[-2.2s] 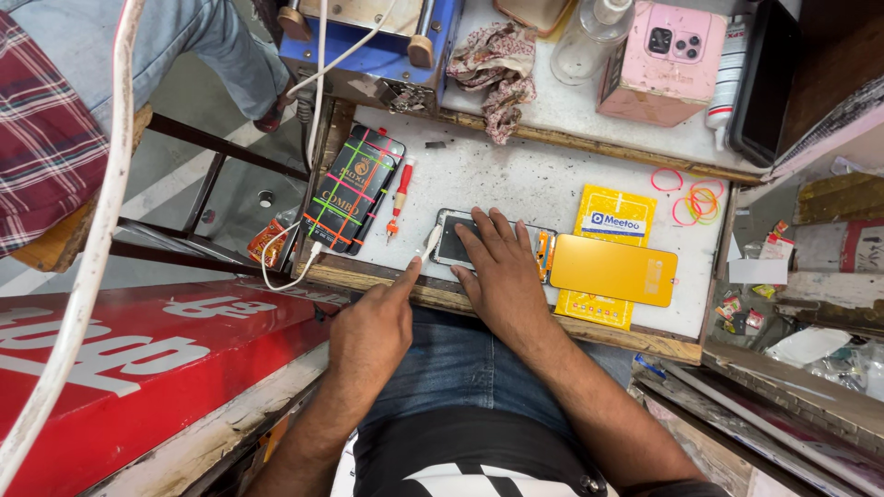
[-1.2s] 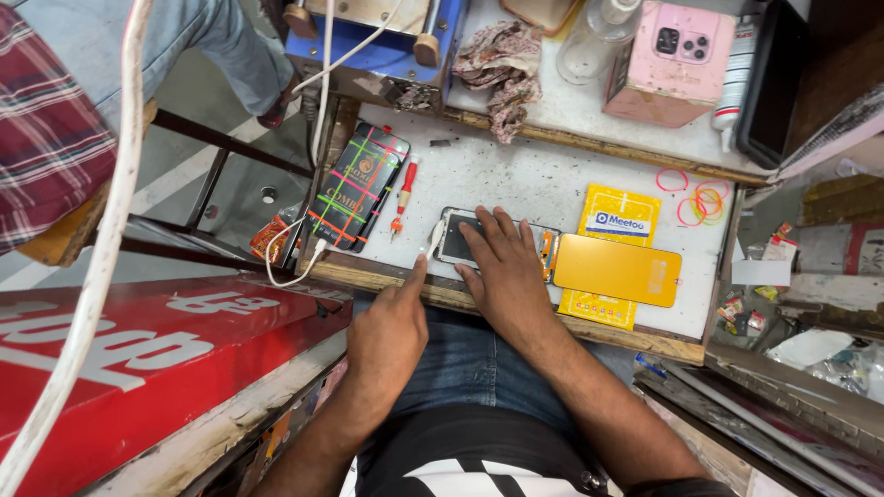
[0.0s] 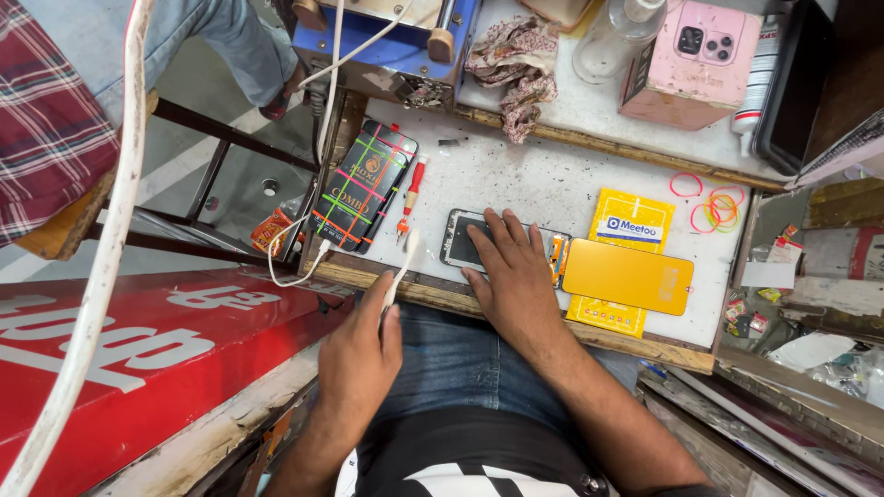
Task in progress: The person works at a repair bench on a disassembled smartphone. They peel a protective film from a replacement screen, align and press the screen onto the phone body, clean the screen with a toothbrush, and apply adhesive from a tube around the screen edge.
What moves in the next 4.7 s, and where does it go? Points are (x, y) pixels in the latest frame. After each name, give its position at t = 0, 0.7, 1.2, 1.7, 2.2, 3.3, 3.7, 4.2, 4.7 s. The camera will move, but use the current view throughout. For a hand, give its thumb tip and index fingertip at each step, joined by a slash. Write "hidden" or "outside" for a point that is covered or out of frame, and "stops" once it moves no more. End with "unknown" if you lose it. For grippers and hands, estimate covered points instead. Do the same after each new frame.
white toothbrush: (396, 280) (586, 174) (624, 160) stops
small metal blade: (447, 142) (447, 142) (439, 196) (430, 249) (442, 244) hidden hidden (440, 248) (440, 249)
left hand: (397, 310)/(389, 273) (426, 172)/(427, 148) (452, 141)/(454, 137) (424, 254)/(424, 234) (439, 249)/(436, 238) (444, 248)/(439, 244) (433, 244)/(431, 235) (435, 258)/(430, 245) (438, 258)/(433, 247)
right hand: (467, 273)/(472, 227) (632, 208)/(635, 194) (500, 278)/(489, 256) (465, 281)/(458, 260) (464, 282)/(457, 259) (474, 278)/(461, 255) stops

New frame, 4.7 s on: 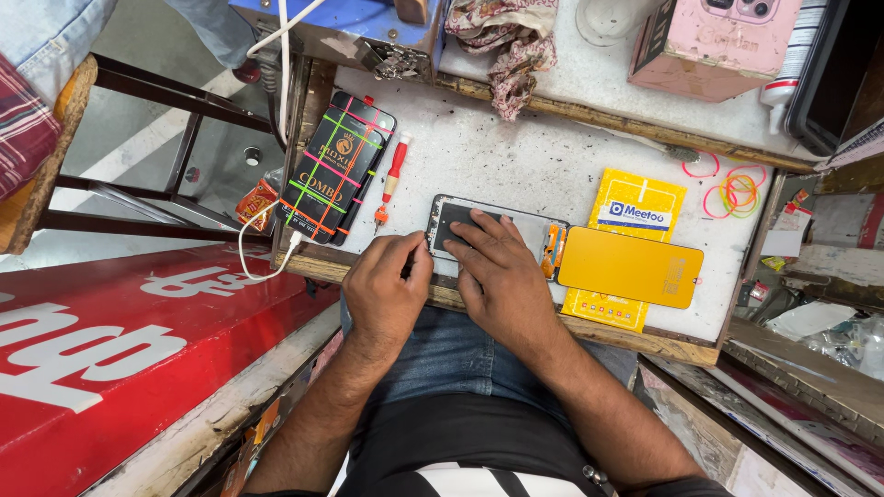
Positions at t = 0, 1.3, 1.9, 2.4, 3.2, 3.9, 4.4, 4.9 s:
left hand: (423, 246)/(418, 234) (425, 242)/(418, 231) (431, 231)/(425, 219) (427, 238)/(421, 226) (420, 231)/(419, 224) (433, 232)/(423, 227) (429, 232)/(425, 230) (461, 241)/(452, 232)
right hand: (466, 269)/(448, 246) (467, 268)/(448, 245) (467, 269)/(449, 244) (468, 269)/(448, 245) (462, 263)/(449, 241) (449, 224)/(435, 205) (453, 229)/(442, 208) (479, 232)/(475, 227)

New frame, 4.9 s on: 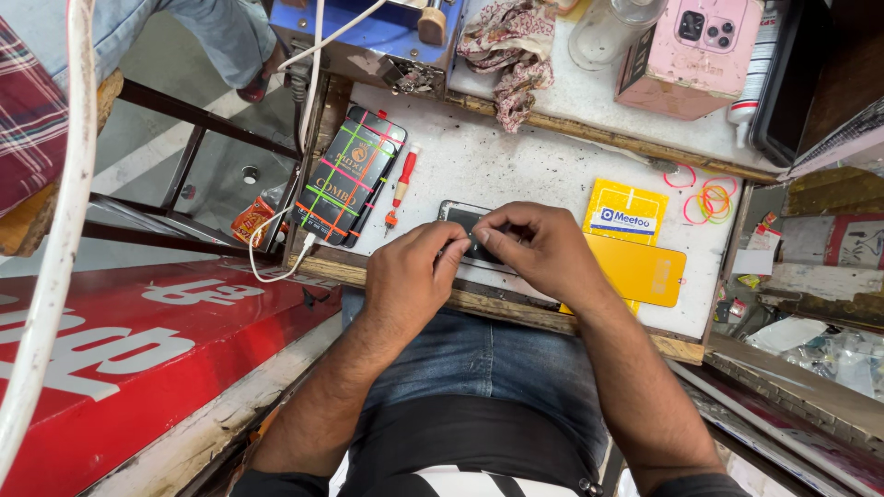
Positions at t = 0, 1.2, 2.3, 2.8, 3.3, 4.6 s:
white toothbrush: (617, 149) (617, 149) (617, 149) (557, 179) (494, 281) (411, 267)
tiny thin mesh strip: (474, 237) (519, 184) hidden hidden hidden hidden
left hand: (466, 244)/(457, 235) (413, 232)/(410, 217) (422, 247)/(418, 234) (431, 253)/(427, 241) (454, 306)/(433, 251) (401, 311)/(394, 275)
right hand: (481, 236)/(478, 232) (534, 183)/(538, 177) (675, 201)/(683, 195) (576, 204)/(589, 195) (551, 297)/(551, 284) (453, 277)/(459, 228)

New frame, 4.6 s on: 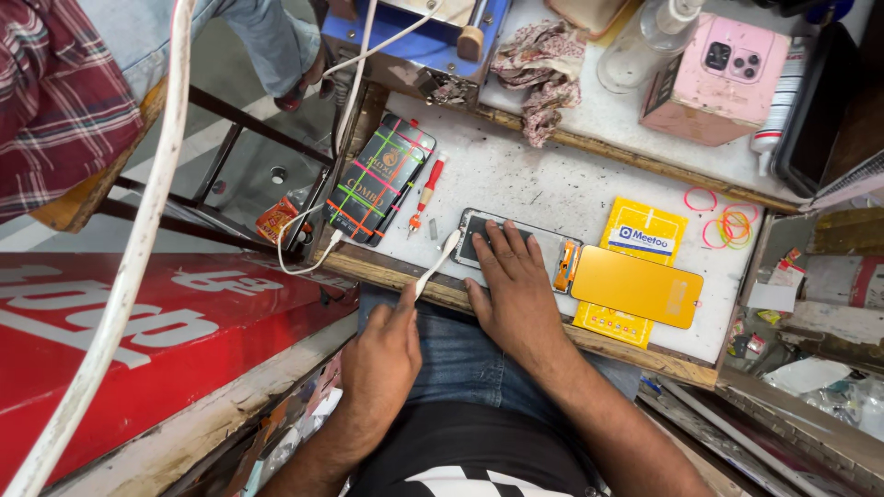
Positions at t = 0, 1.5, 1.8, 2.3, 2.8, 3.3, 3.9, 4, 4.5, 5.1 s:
white toothbrush: (431, 269) (464, 203) (521, 160) (511, 149) stops
tiny thin mesh strip: hidden hidden (537, 196) (536, 197) (552, 213) (551, 235) (558, 237) (558, 238) (560, 236) (657, 177)
left hand: (417, 313)/(413, 277) (441, 233)/(445, 206) (498, 163)/(506, 144) (524, 202)/(527, 187) (536, 217)/(533, 217) (545, 250)/(539, 247) (548, 254)/(546, 246) (546, 259)/(545, 246) (550, 247)/(551, 231) (672, 78)/outside
right hand: (469, 283)/(479, 237) (515, 259)/(513, 229) (558, 206)/(552, 191) (550, 193)/(555, 189) (566, 226)/(565, 204) (567, 244)/(561, 234) (576, 246)/(569, 241) (578, 245)/(572, 240) (588, 244)/(581, 239) (682, 184)/(675, 177)

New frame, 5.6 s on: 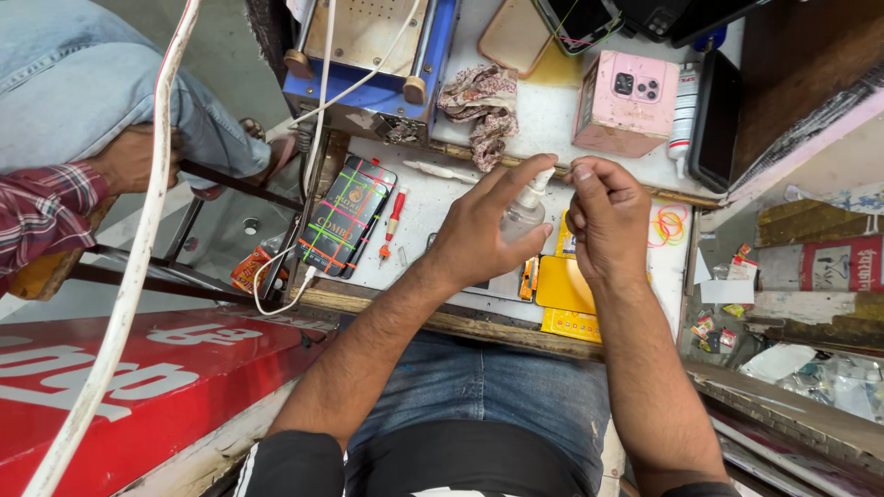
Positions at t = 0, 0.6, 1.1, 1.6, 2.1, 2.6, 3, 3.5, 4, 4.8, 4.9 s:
tiny thin mesh strip: (564, 167) (561, 169) (556, 169) (560, 169) (581, 153) (586, 176) (581, 185) (574, 197) (566, 211) (556, 220) (555, 220)
clear spray bottle: (525, 210) (534, 215) (529, 214) (532, 214) (549, 117) (569, 90) stops
patterned cloth rag: (482, 108) (482, 108) (482, 108) (482, 108) (482, 108) (503, 106) (559, 175) (512, 57) stops
left hand: (544, 232)/(545, 156) (549, 227)/(554, 160) (546, 228)/(546, 162) (549, 226)/(551, 162) (586, 134)/(567, 49) (517, 77)/(495, 7) (540, 200)/(546, 166) (545, 174)/(544, 136) (557, 220)/(555, 207) (542, 226)/(542, 216) (542, 226)/(541, 217)
right hand: (583, 171)/(579, 168) (569, 175)/(567, 167) (567, 179)/(566, 170) (566, 180)/(565, 173) (586, 163)/(582, 159) (600, 179)/(593, 174) (572, 191)/(568, 187) (593, 197)/(588, 192) (583, 214)/(575, 209) (577, 226)/(568, 220) (576, 227)/(567, 220)

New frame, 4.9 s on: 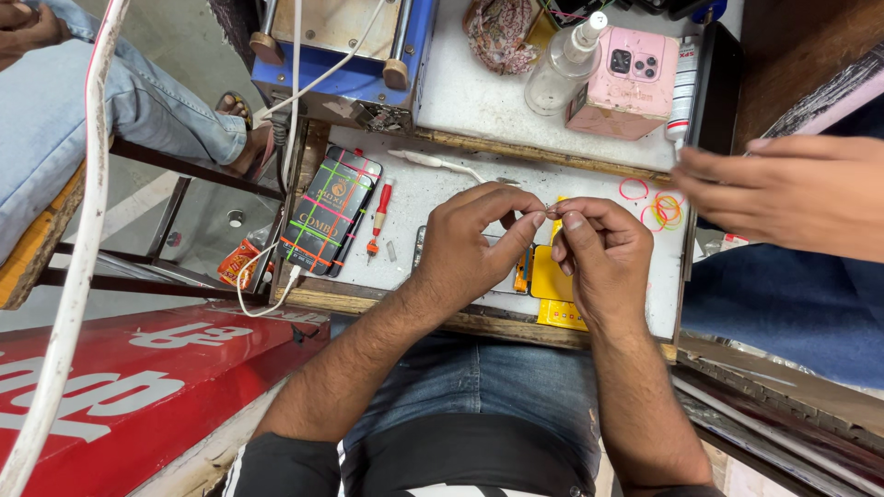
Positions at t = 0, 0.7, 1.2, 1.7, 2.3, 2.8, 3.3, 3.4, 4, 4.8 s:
tiny thin mesh strip: (550, 210) (527, 240) (520, 245) (522, 244) hidden hidden hidden hidden hidden hidden
black smartphone: (716, 97) (716, 97) (716, 97) (716, 97) (716, 97) (716, 97) (716, 97) (716, 97) (637, 237) (657, 258)
left hand: (536, 218)/(535, 208) (514, 238)/(513, 232) (515, 245)/(518, 248) (515, 246)/(517, 246) (388, 196)/(379, 186) (396, 254)/(387, 243) (462, 246)/(466, 228) (471, 243)/(474, 224) (482, 205)/(478, 199) (604, 256)/(666, 215)
right hand: (571, 216)/(562, 208) (533, 245)/(534, 231) (528, 250)/(529, 239) (529, 250)/(529, 238) (570, 240)/(570, 233) (559, 246)/(557, 237) (544, 248)/(542, 239) (560, 250)/(558, 240) (632, 277)/(627, 269) (720, 312)/(714, 306)

